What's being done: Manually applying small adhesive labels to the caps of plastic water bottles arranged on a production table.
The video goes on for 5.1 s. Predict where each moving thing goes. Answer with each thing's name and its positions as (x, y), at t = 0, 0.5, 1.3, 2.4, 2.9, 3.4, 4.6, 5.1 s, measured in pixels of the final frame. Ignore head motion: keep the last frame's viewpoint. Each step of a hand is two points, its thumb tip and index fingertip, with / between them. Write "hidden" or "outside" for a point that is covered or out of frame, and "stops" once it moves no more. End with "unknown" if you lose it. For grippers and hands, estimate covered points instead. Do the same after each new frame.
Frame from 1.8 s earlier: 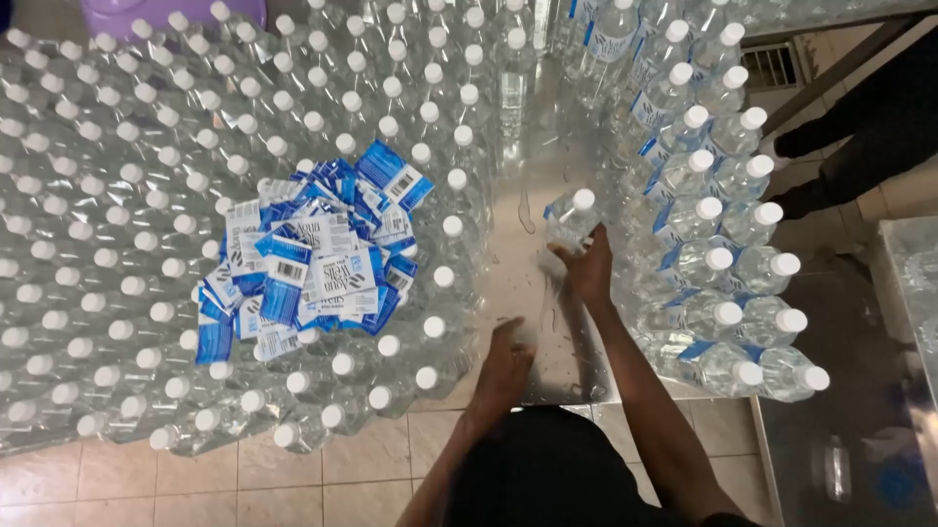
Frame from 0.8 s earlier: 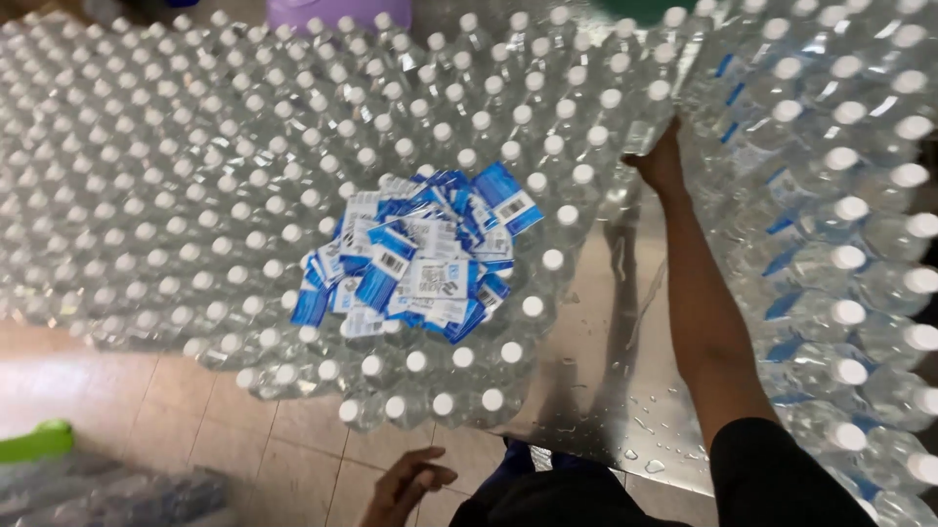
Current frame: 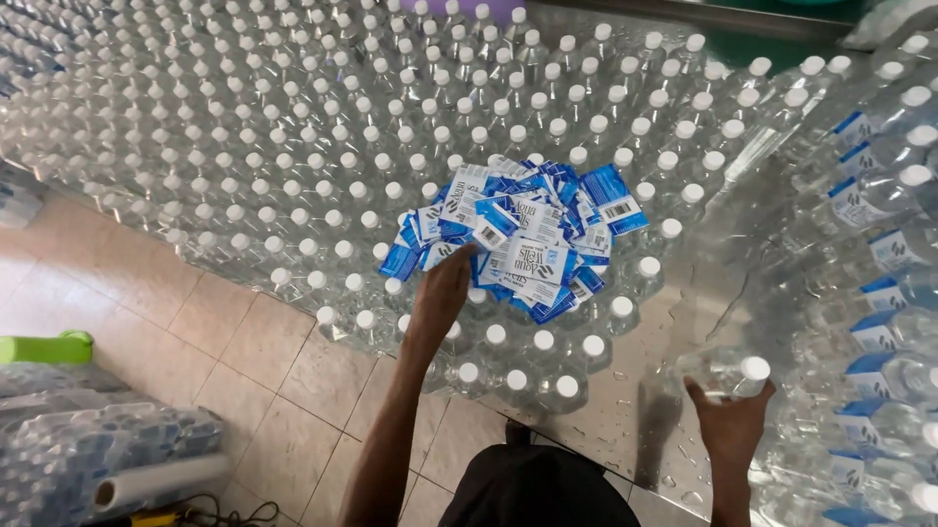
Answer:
clear water bottle with white cap: (723, 375) (726, 402) (726, 402) (726, 402) (726, 402) (726, 402) (736, 396) (737, 397)
blue and white sleeve label: (447, 256) (677, 364) (725, 438) (725, 470) (760, 458) (775, 380) (744, 382) (748, 384)
left hand: (466, 261)/(478, 253) (639, 355)/(640, 341) (733, 373)/(713, 424) (722, 438)/(734, 434) (767, 435)/(758, 426) (771, 401)/(729, 388) (723, 375)/(745, 359) (727, 385)/(744, 372)
right hand: (688, 378)/(763, 373) (794, 445)/(782, 373) (775, 407)/(772, 401) (763, 472)/(762, 483) (770, 471)/(781, 471) (758, 427)/(774, 424) (767, 406)/(777, 386) (766, 405)/(763, 381)

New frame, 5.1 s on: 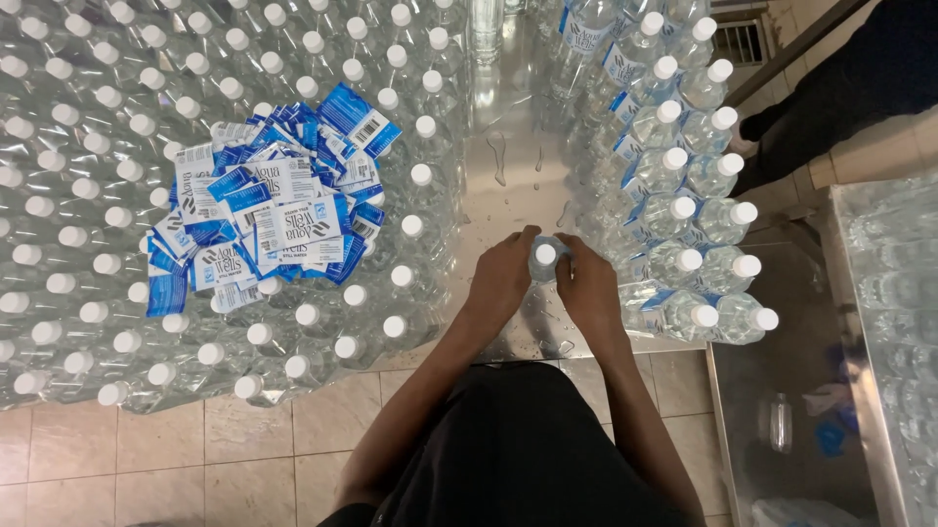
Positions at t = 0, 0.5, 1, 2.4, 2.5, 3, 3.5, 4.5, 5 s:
blue and white sleeve label: (545, 244) (539, 246) (538, 247) (522, 264) (524, 264) (520, 266) (521, 268) (520, 269) (528, 257)
left hand: (529, 255)/(540, 235) (518, 248)/(527, 235) (528, 249)/(538, 234) (510, 250)/(517, 234) (511, 249)/(519, 234) (506, 258)/(512, 240) (502, 260)/(513, 239) (502, 261)/(509, 253) (503, 265)/(500, 252)
right hand: (564, 256)/(557, 235) (562, 257)/(551, 238) (557, 259)/(551, 236) (555, 275)/(560, 246) (556, 273)/(561, 244) (551, 282)/(564, 247) (552, 283)/(567, 251) (511, 302)/(554, 251) (509, 279)/(549, 251)

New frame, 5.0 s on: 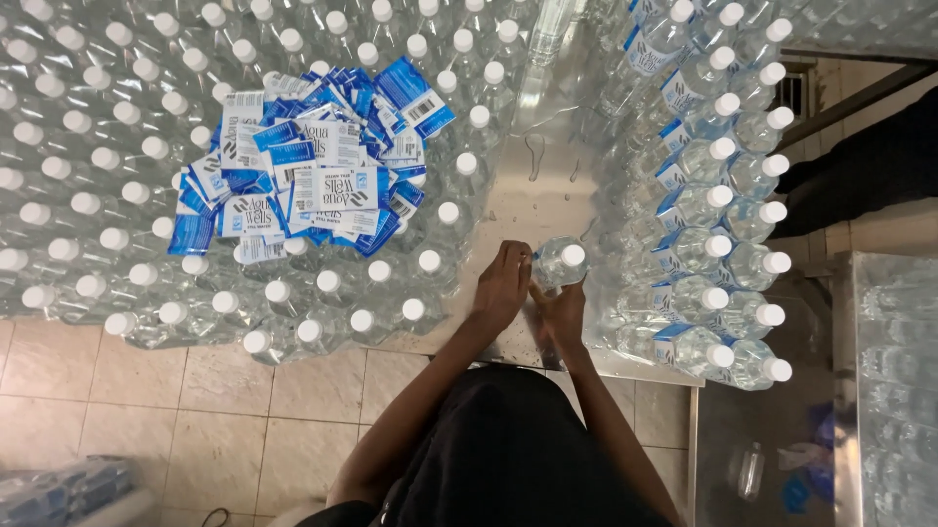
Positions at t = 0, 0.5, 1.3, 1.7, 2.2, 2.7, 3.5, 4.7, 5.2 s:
clear water bottle with white cap: (557, 265) (616, 128) (640, 98) stops
blue and white sleeve label: (553, 263) (613, 129) (643, 94) stops
clear water bottle with white cap: (544, 32) (544, 32) outside (554, 23) (535, 189) (541, 275) (552, 274) stops
blue and white sleeve label: (346, 189) (346, 189) (346, 189) (346, 189) (344, 180) (396, 221) (550, 303) (535, 254) (546, 260)
left hand: (526, 267)/(526, 253) (498, 368)/(505, 352) unknown
right hand: (527, 282)/(570, 262) (584, 152)/(635, 143) (541, 4)/outside (544, 14)/outside (534, 194)/(578, 162) (524, 290)/(568, 255) (583, 258)/(585, 258) unknown

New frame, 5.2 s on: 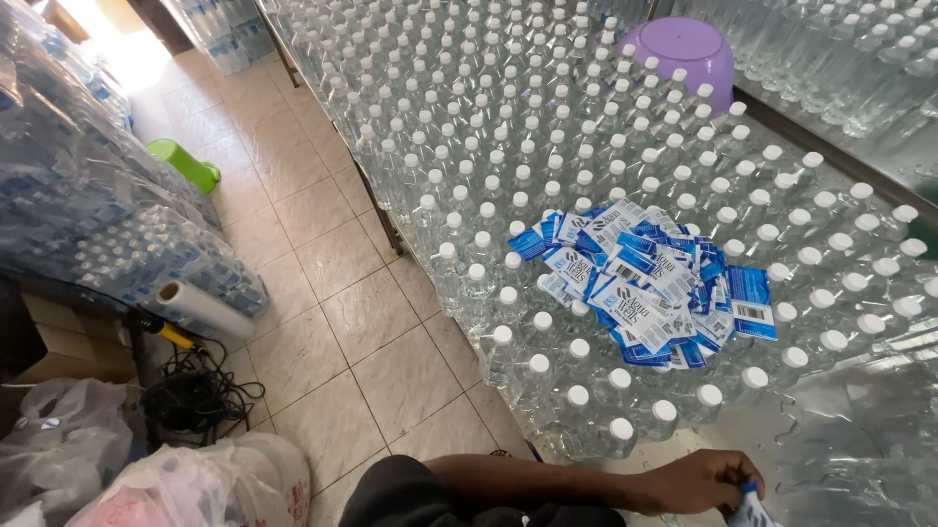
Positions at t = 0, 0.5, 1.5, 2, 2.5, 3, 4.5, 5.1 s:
blue and white sleeve label: (752, 509) outside outside outside outside outside outside outside
left hand: (739, 492)/(757, 493) outside (772, 523)/outside outside outside outside outside outside

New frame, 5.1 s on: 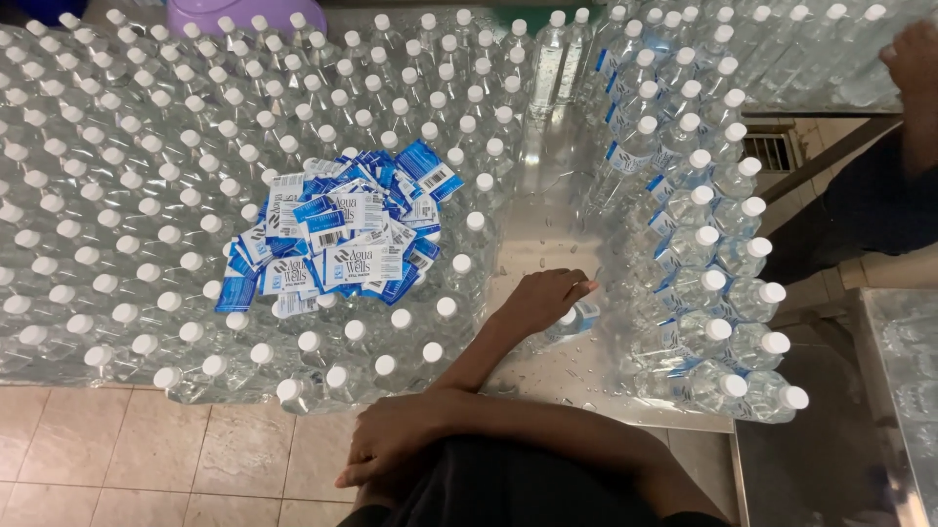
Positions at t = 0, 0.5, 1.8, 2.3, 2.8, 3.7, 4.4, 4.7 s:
clear water bottle with white cap: (560, 322) (556, 303) (566, 310) (564, 306) (560, 308) (549, 315) (546, 307) (548, 303)
blue and white sleeve label: (575, 318) (554, 307) (563, 308) (564, 309) (562, 308) (554, 316) stops
left hand: (592, 285)/(579, 298) (568, 296)/(574, 295) (552, 299)/(556, 299) (547, 316)/(554, 288) (544, 305)/(553, 299) (527, 328)/(531, 319) (528, 330)/(527, 322) (520, 316)/(528, 305)
right hand: (342, 487)/(378, 475) (560, 328)/(552, 321) (588, 317)/(577, 299) (572, 338)/(587, 301) (569, 341)/(568, 342) (551, 348)/(548, 344) (547, 345)/(548, 338) (567, 334)/(567, 339)

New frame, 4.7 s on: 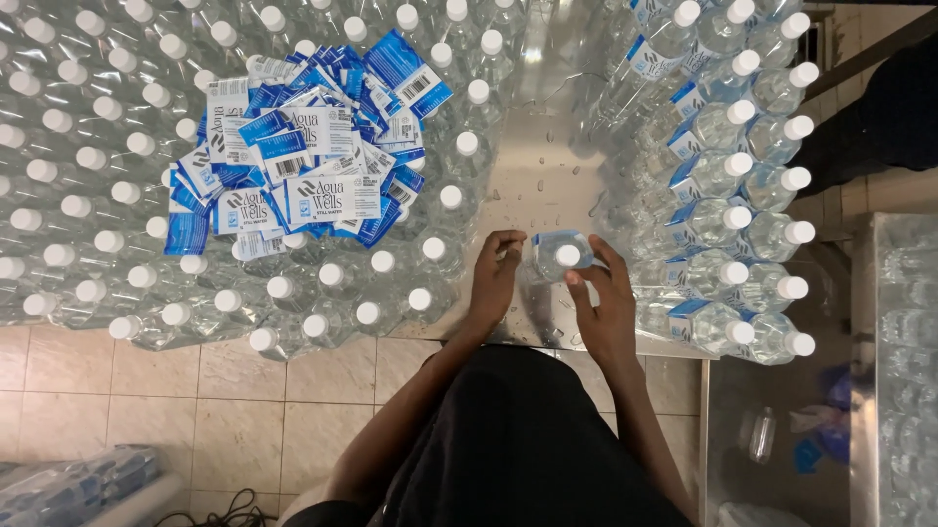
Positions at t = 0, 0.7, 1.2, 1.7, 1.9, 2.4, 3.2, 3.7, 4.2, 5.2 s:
left hand: (517, 248)/(526, 236) (545, 244)/(554, 228) (555, 228)/(554, 224) (553, 237)/(558, 233) (551, 238)/(564, 229) (546, 257)/(555, 223) (555, 226)/(560, 219) (555, 231)/(562, 226) (544, 236)/(552, 227) (547, 233)/(549, 228)
right hand: (569, 275)/(568, 277) (582, 264)/(590, 229) (589, 267)/(594, 234) (590, 258)/(583, 236) (589, 257)/(582, 236) (569, 281)/(589, 238) (589, 257)/(590, 236) (589, 255)/(582, 239) (586, 266)/(580, 236) (589, 264)/(591, 237)

